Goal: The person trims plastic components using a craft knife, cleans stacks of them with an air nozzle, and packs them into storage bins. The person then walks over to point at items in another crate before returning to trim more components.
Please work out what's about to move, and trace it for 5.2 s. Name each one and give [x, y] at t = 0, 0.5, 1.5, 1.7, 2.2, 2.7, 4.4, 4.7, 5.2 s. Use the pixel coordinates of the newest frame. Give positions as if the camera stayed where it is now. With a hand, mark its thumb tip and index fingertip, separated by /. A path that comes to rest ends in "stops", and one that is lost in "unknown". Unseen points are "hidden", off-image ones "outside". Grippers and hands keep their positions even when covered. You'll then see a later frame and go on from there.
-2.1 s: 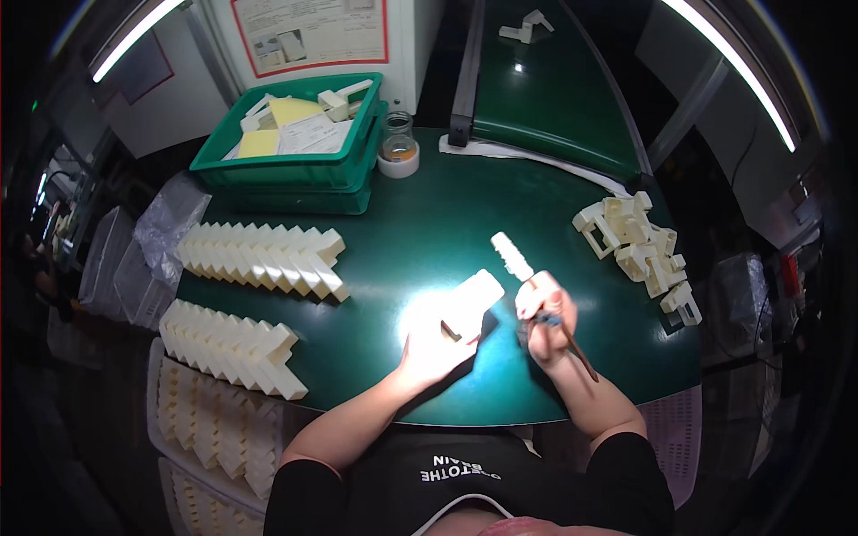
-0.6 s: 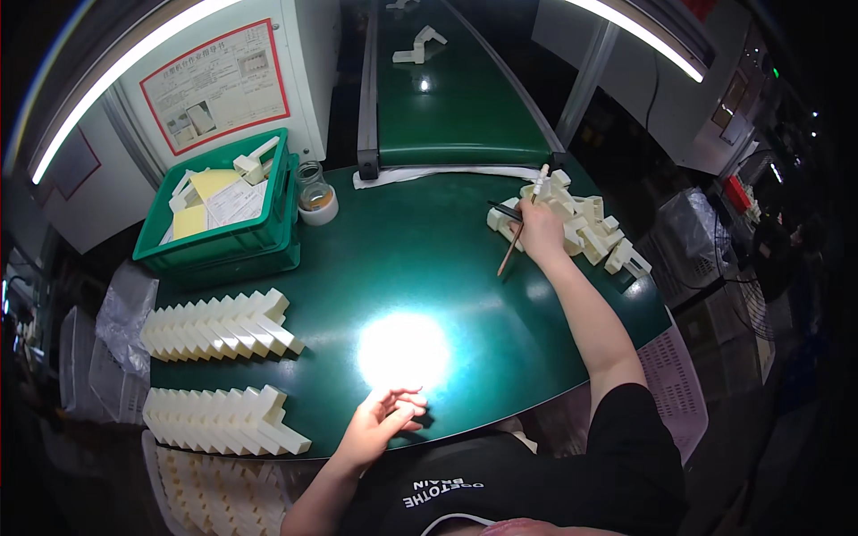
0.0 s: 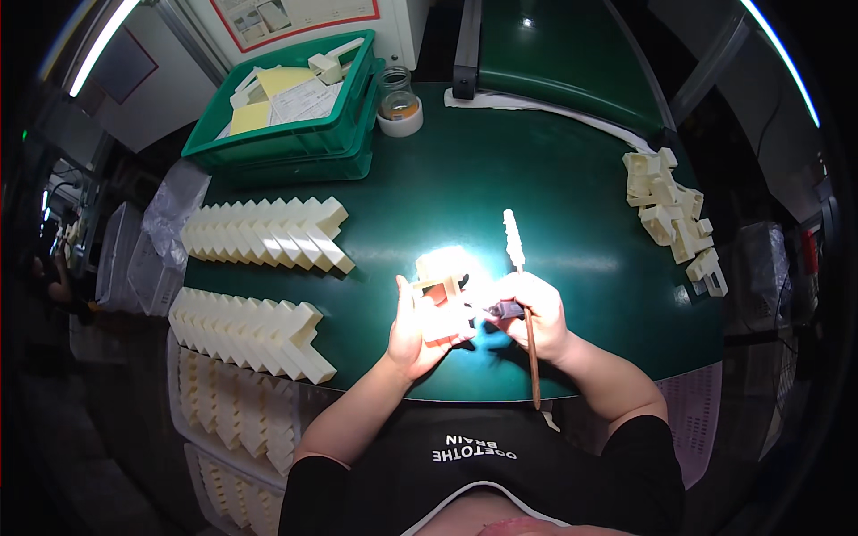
wooden stick with white cloth tip: [526, 308] [549, 288] [564, 301] [585, 306] [496, 375] [394, 313] [454, 204] stops
black craft knife: [503, 311] [536, 285] [583, 297] [577, 296] [473, 353] [400, 338] [509, 202] stops
yellow air nozzle: hidden hidden hidden hidden hidden hidden [654, 529] [638, 522] [595, 535]
nested stack of cream plastic components: [261, 336] [261, 336] [261, 336] [261, 336] [261, 336] [261, 336] [585, 443] [590, 442] [596, 446]
cream plastic component: [444, 292] [445, 288] [488, 245] [499, 276] [423, 300] [341, 337] hidden hidden hidden
left hand: [396, 275]/[464, 275] [409, 282]/[458, 278] [492, 311]/[478, 268] [484, 317]/[464, 284] [421, 343]/[433, 319] [314, 404]/[285, 375] [606, 425]/[643, 382] [604, 425]/[644, 391] [609, 436]/[647, 397]
right hand: [491, 316]/[491, 299] [566, 291]/[517, 281] [556, 281]/[546, 315] [557, 274]/[549, 299] [440, 359]/[448, 335] [407, 359]/[390, 339] [559, 496]/[559, 485] [634, 511]/[640, 517] [562, 521]/[572, 514]

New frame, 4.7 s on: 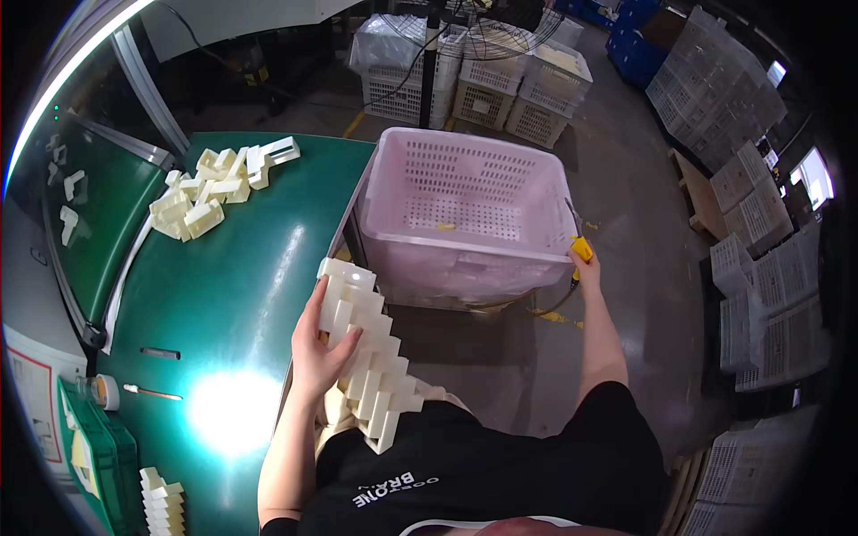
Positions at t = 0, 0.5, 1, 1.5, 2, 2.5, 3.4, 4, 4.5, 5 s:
yellow air nozzle: [581, 249] [492, 376] [483, 299] [509, 361] [551, 248] [465, 354] hidden hidden hidden hidden
nested stack of cream plastic components: [365, 355] [366, 347] [353, 369] [354, 365] [359, 377] [282, 385] outside outside outside hidden
left hand: [353, 333]/[325, 280] [367, 330]/[337, 276] [343, 347]/[309, 297] [333, 342]/[300, 294] [321, 346]/[276, 298] [293, 368]/[226, 339] outside outside outside [244, 514]/[218, 506]
right hand: [570, 251]/[585, 240] [502, 377]/[499, 363] [479, 330]/[489, 322] [500, 380]/[509, 370] [533, 248]/[556, 239] [411, 432]/[391, 412] outside outside outside [166, 385]/[155, 387]

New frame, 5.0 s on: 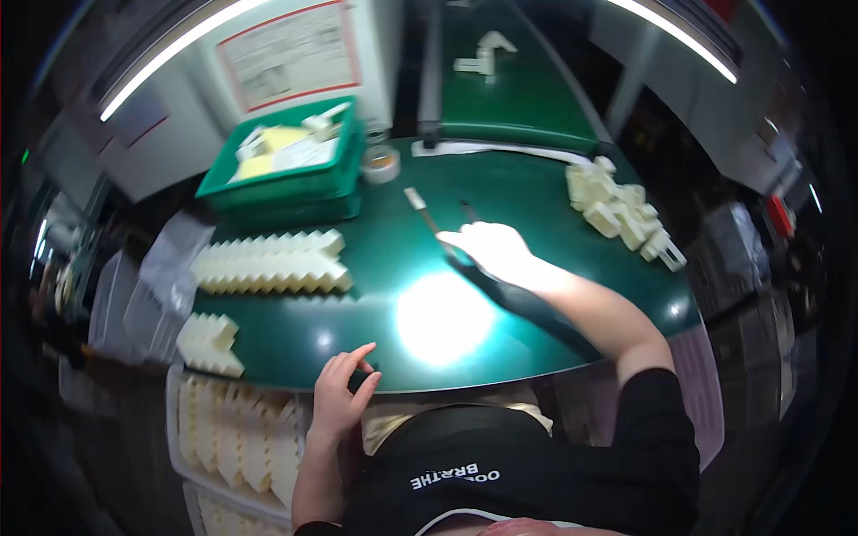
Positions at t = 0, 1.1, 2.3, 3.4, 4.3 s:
wooden stick with white cloth tip: [430, 224] [524, 226] [492, 275] [484, 265] [443, 206]
cream plastic component: hidden [497, 259] [408, 297] [379, 321] [232, 357]
cream plastic component: hidden [459, 216] [459, 216] [459, 216] [445, 228]
left hand: [377, 377]/[372, 349] [439, 287]/[464, 283] [427, 344]/[407, 300] [373, 344]/[363, 323] [302, 384]/[287, 367]
right hand: [463, 252]/[452, 239] [509, 277]/[502, 237] [486, 267]/[469, 278] [499, 253]/[482, 262] [448, 233]/[436, 215]

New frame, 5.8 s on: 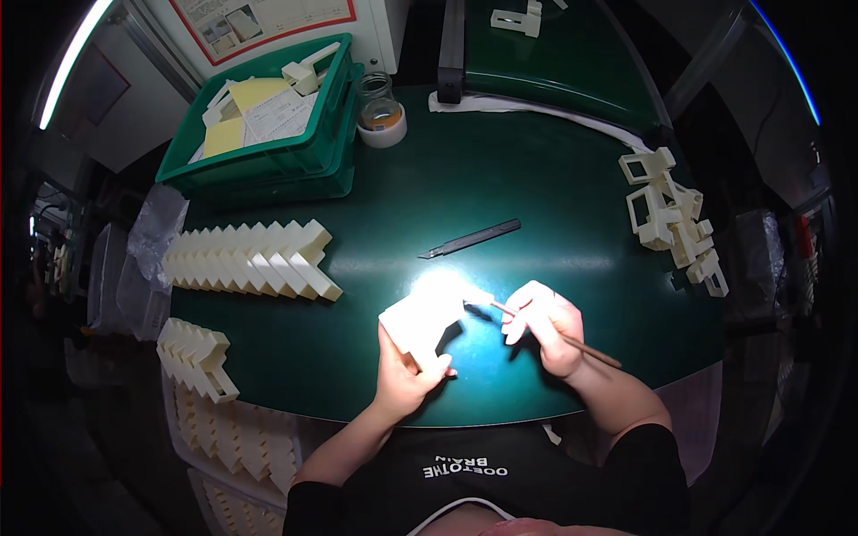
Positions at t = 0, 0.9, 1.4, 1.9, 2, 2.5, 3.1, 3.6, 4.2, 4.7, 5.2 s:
wooden stick with white cloth tip: [539, 327] [535, 346] [659, 238] [647, 199] [646, 201] [569, 227] [493, 348] [544, 292] [538, 350] [544, 336] [556, 301]
cream plastic component: [424, 319] [444, 332] [420, 346] [397, 349] [381, 354] [227, 376] stops
cream plastic component: [649, 217] [649, 217] [637, 211] [628, 207] [621, 204] [515, 247] [427, 344] [429, 336] [423, 331] [436, 337] [426, 337]
left hand: [449, 357]/[413, 308] [454, 358]/[427, 320] [374, 328]/[444, 325] [383, 366]/[424, 351] [382, 381]/[406, 356] [256, 413]/[239, 398] [391, 310]/[447, 305] [392, 312]/[445, 306] [454, 362]/[420, 317] [455, 352]/[429, 320] [448, 364]/[412, 316]
right hand: [532, 310]/[516, 337] [530, 335]/[518, 372] [648, 212]/[636, 194] [632, 203]/[640, 180] [625, 201]/[634, 179] [537, 253]/[539, 236] [475, 415]/[459, 362] [543, 287]/[528, 282] [519, 333]/[504, 342] [540, 317]/[520, 343] [576, 287]/[543, 301]

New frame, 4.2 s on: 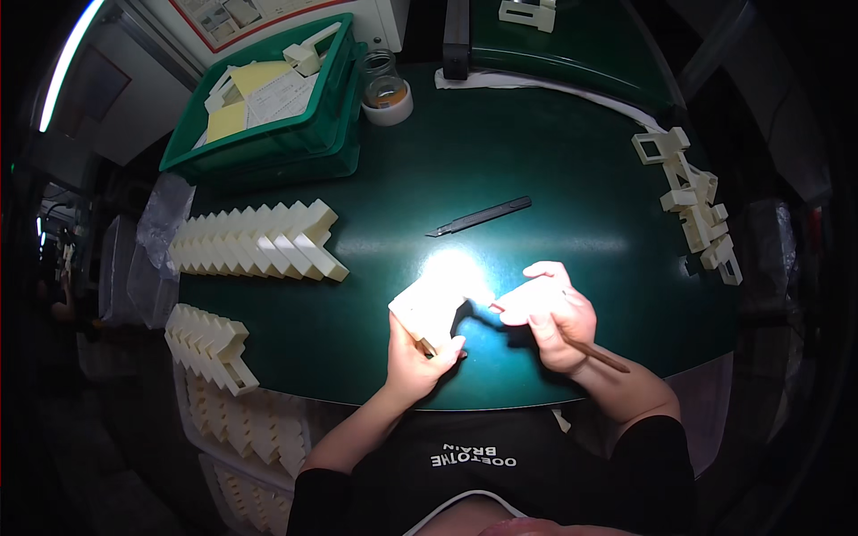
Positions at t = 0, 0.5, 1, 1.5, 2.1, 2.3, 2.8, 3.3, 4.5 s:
wooden stick with white cloth tip: [547, 331] [553, 317] [566, 280] [542, 288] [620, 196] [680, 133] [579, 232] [509, 349] [561, 282]
cream plastic component: [429, 311] [442, 317] [433, 317] [337, 365] [250, 366] stops
cream plastic component: [660, 146] [660, 146] [660, 146] [660, 146] [660, 146] [659, 150] [497, 280] [438, 298] [450, 301]
left hand: [461, 343]/[426, 297] [463, 333]/[435, 300] [456, 345]/[418, 296] [321, 387]/[315, 377] [277, 417]/[254, 404] [308, 389]/[299, 379] [408, 333]/[469, 309] [465, 329]/[431, 285] [467, 334]/[432, 299]
right hand: [527, 313]/[512, 322] [549, 297]/[529, 323] [586, 266]/[552, 280] [545, 265]/[525, 286] [598, 176]/[586, 166] [656, 136]/[671, 118] [537, 276]/[538, 244] [491, 344]/[478, 344] [584, 280]/[553, 289]

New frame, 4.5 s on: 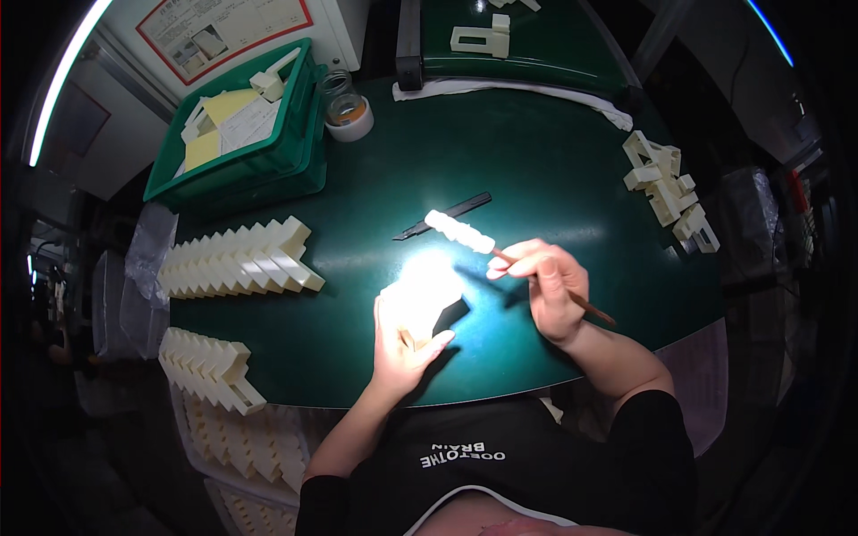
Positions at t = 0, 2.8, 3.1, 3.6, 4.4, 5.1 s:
wooden stick with white cloth tip: [523, 267] [561, 242] [536, 302] [537, 258] [555, 236] [540, 244]
left hand: [442, 329]/[404, 298] [458, 318]/[450, 286] [456, 319]/[429, 282] [457, 328]/[442, 287] [414, 302]/[446, 278] [383, 268]/[446, 262]
right hand: [544, 262]/[516, 274] [541, 293]/[512, 247] [518, 288]/[496, 313] [557, 256]/[528, 292] [572, 257]/[537, 274] [536, 246]/[514, 248]

